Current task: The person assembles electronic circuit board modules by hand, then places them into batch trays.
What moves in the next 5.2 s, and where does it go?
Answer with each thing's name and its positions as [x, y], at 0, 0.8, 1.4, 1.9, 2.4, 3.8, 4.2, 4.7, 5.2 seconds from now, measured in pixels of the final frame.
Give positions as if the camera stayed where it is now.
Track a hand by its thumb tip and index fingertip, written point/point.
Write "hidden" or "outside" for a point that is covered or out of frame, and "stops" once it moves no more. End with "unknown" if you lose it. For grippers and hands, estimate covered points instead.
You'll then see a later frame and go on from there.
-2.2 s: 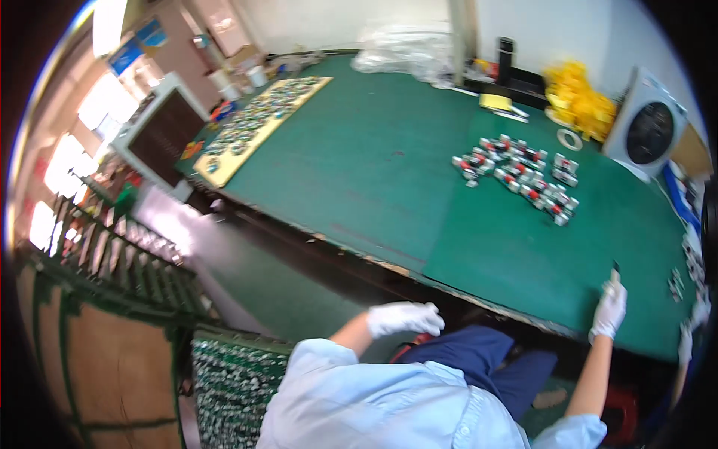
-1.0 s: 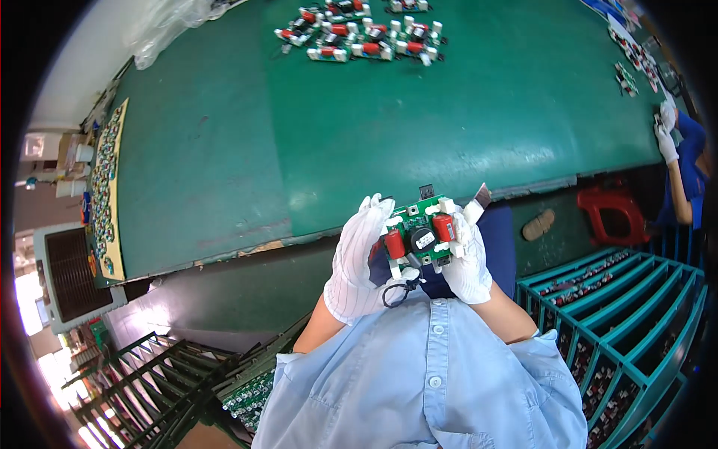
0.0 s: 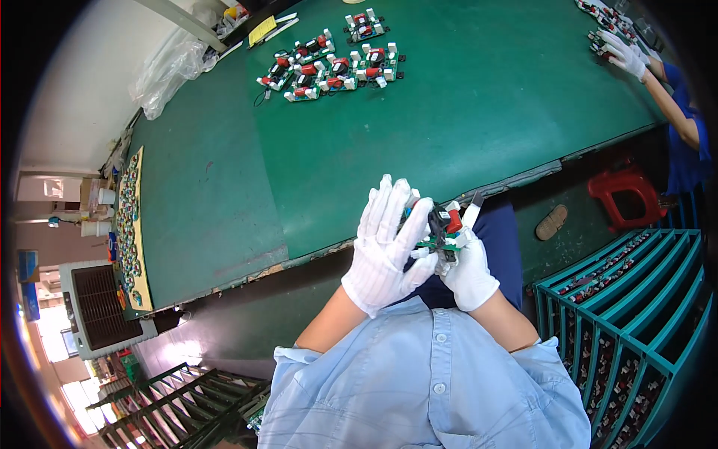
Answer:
green circuit board with red capacitors: [438, 228] [442, 237] [434, 255] [413, 267] [428, 270] [430, 267] [427, 263] [378, 207] [373, 206]
flat blade with white taped handle: [472, 212] [475, 218] [481, 229] [480, 228] [476, 224] [480, 228] [474, 223] [457, 225] [400, 250]
left hand: [428, 256]/[422, 201] [432, 284]/[426, 222] [407, 276]/[423, 232] [377, 235]/[405, 242] [376, 241]/[419, 242] [382, 234]/[423, 238] [375, 229]/[424, 235] [341, 203]/[360, 202] [344, 211]/[362, 214]
right hand: [454, 218]/[440, 216] [458, 225]/[442, 224] [461, 241]/[441, 238] [458, 233]/[444, 238] [465, 239]/[441, 237] [462, 234]/[442, 233] [461, 232]/[439, 231] [454, 246]/[441, 229] [403, 264]/[406, 256]

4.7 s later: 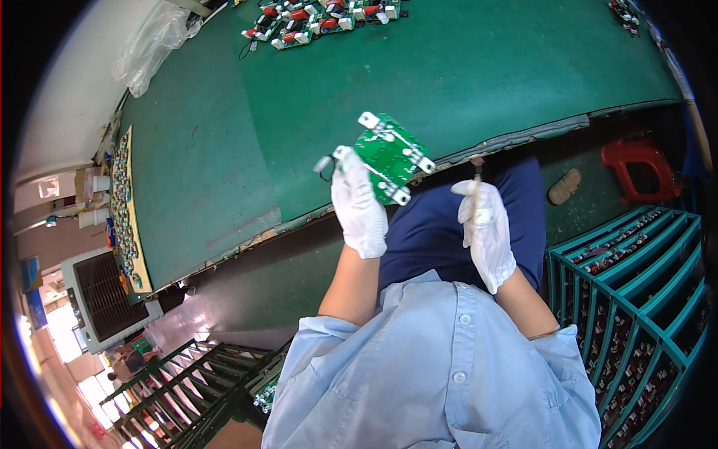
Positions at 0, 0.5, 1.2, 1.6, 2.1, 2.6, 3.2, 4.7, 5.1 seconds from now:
green circuit board with red capacitors: [385, 157] [378, 158] [385, 169] [410, 203] [425, 231] [426, 234] [411, 202] [232, 122] [211, 120]
flat blade with white taped handle: [477, 180] [411, 208] [432, 187] [486, 173] [476, 213] [467, 211] [462, 179] [453, 105] [444, 105]
left hand: [341, 155]/[363, 154] [345, 163]/[367, 167] [347, 172]/[365, 173] [359, 180]/[392, 178] [386, 207]/[414, 206] [390, 202]/[416, 207] [336, 169]/[410, 161] [230, 132]/[222, 138] [300, 59]/[292, 46]
right hand: [475, 203]/[458, 185] [414, 224]/[418, 215] [433, 201]/[439, 193] [483, 180]/[470, 170] [477, 218]/[479, 194] [470, 214]/[474, 194] [452, 188]/[438, 166] [451, 111]/[453, 85] [446, 110]/[448, 87]

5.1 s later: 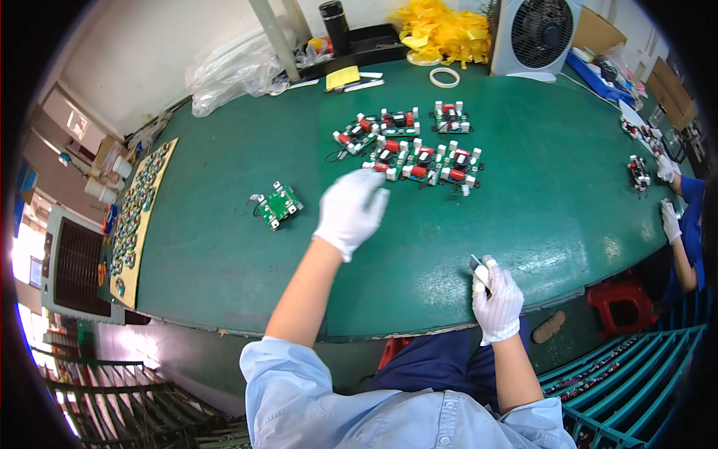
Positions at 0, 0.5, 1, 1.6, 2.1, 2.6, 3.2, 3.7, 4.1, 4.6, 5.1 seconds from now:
green circuit board with red capacitors: [461, 167] [467, 199] [455, 268] [483, 343] [499, 365] [490, 360] [483, 351] [486, 370] [461, 369] [468, 356] [473, 354]
green circuit board with red capacitors: [424, 163] [422, 182] [447, 227] stops
flat blade with white taped handle: [480, 271] [506, 288] [477, 262] [511, 376] [542, 340] [533, 336] [503, 325] [530, 342] [498, 355] [505, 345] [510, 344]
left hand: [382, 193]/[380, 178] [451, 207]/[454, 197] [409, 310]/[423, 284] [459, 355]/[446, 304] [459, 402]/[470, 333] [450, 398]/[464, 360] [445, 381]/[462, 336] [441, 362]/[459, 323] [442, 363]/[455, 341] [424, 328]/[455, 333] [434, 340]/[462, 338]
right hand: [480, 275]/[487, 258] [495, 283]/[507, 265] [475, 267]/[481, 264] [480, 366]/[499, 352] [531, 349]/[518, 320] [529, 342]/[509, 314] [499, 324]/[486, 319] [522, 346]/[494, 326] [496, 366]/[469, 361] [493, 358]/[479, 345] [498, 349]/[483, 343]

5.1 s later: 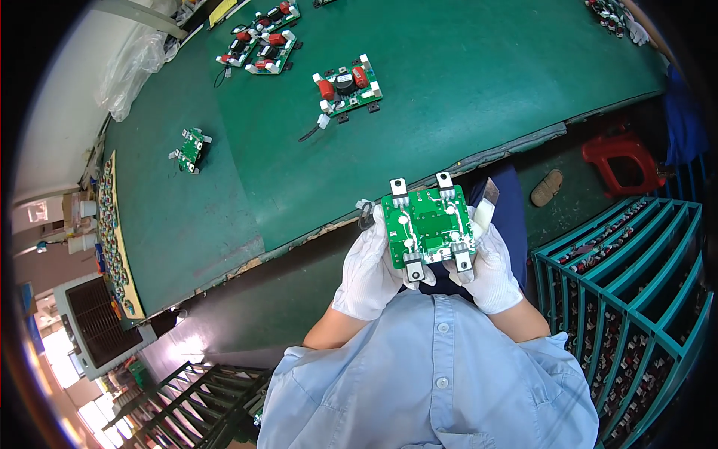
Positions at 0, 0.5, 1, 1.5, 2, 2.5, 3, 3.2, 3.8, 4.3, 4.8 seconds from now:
green circuit board with red capacitors: [429, 227] [430, 243] [423, 227] [417, 239] [416, 238] [405, 237] [394, 220] [390, 220] [379, 229] [379, 234] [372, 218]
flat blade with white taped handle: [486, 205] [489, 223] [480, 211] [475, 219] [458, 218] [433, 223] [466, 209] [466, 224] [427, 263] [433, 259] [420, 269]
left hand: [371, 220]/[410, 209] [385, 229]/[413, 218] [407, 248]/[399, 218] [360, 207]/[416, 216] [369, 217]/[410, 221] [359, 226]/[384, 215] [334, 203]/[381, 189] [327, 212]/[383, 208] [313, 253]/[340, 213] [315, 254]/[358, 210] [299, 227]/[354, 193]
right hand: [470, 214]/[450, 211] [466, 227]/[442, 217] [460, 225]/[446, 209] [457, 225]/[436, 221] [458, 222]/[464, 170] [438, 220]/[450, 169] [464, 217]/[466, 204] [461, 235]/[464, 224] [422, 266]/[425, 220] [425, 253]/[426, 207] [413, 279]/[415, 249]

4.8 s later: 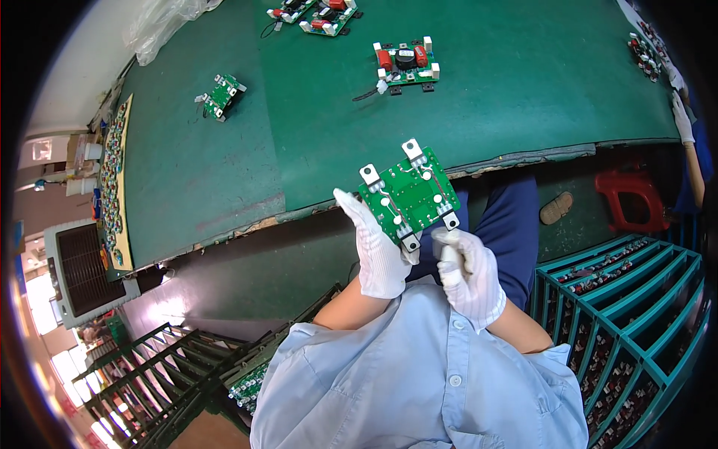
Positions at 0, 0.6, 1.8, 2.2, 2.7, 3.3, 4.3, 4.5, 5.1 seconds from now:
green circuit board with red capacitors: [409, 195] [383, 185] [396, 186] [285, 141] [231, 95] [222, 99] [230, 95] [225, 92] [219, 93]
flat blade with white taped handle: [447, 255] [416, 249] [463, 183] [441, 177] [476, 155] hidden [507, 92] [509, 89] [519, 90]
left hand: [334, 189]/[394, 168] [326, 191]/[374, 174] [339, 173]/[402, 177] [289, 155]/[272, 124] [235, 111]/[217, 107] [238, 107]/[204, 90] [236, 97]/[227, 96] [227, 98]/[215, 96] [224, 100]/[203, 104]
right hand: [438, 263]/[444, 234] [414, 256]/[419, 234] [440, 192]/[431, 179] [430, 172]/[420, 149] [454, 148]/[443, 140] [467, 104]/[455, 100] [493, 93]/[473, 87] [496, 91]/[479, 81] [501, 94]/[487, 87]

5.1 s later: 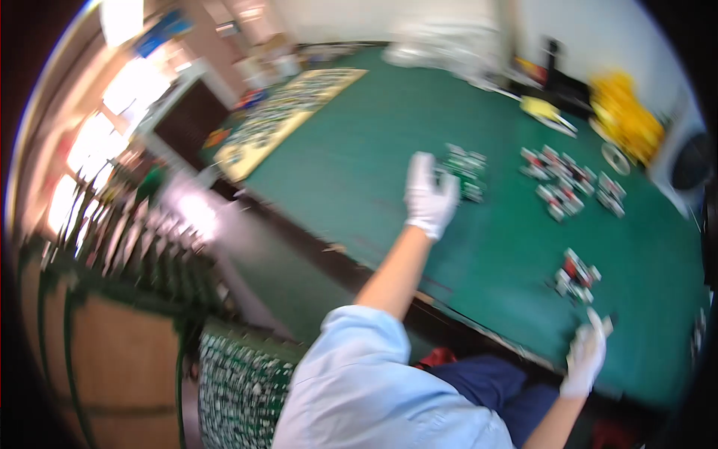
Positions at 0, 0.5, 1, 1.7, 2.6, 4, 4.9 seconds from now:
green circuit board with red capacitors: [577, 276] [571, 276] [564, 347] [560, 360] [542, 371] [505, 385] [511, 381]
flat blade with white taped handle: [606, 327] [582, 282] [582, 371] [574, 371] [569, 387] [543, 377] [546, 379]
left hand: [447, 176]/[429, 161] [552, 285]/[550, 266] [520, 359]/[529, 331] [519, 377]/[530, 337] [497, 344]/[525, 333] [481, 329]/[502, 360] [490, 385]/[501, 356]
right hand: [595, 323]/[590, 312] [570, 277]/[580, 268] [562, 367]/[568, 347] [565, 369]/[560, 354] [552, 380]/[564, 358] [531, 376]/[520, 358] [535, 378]/[527, 360]

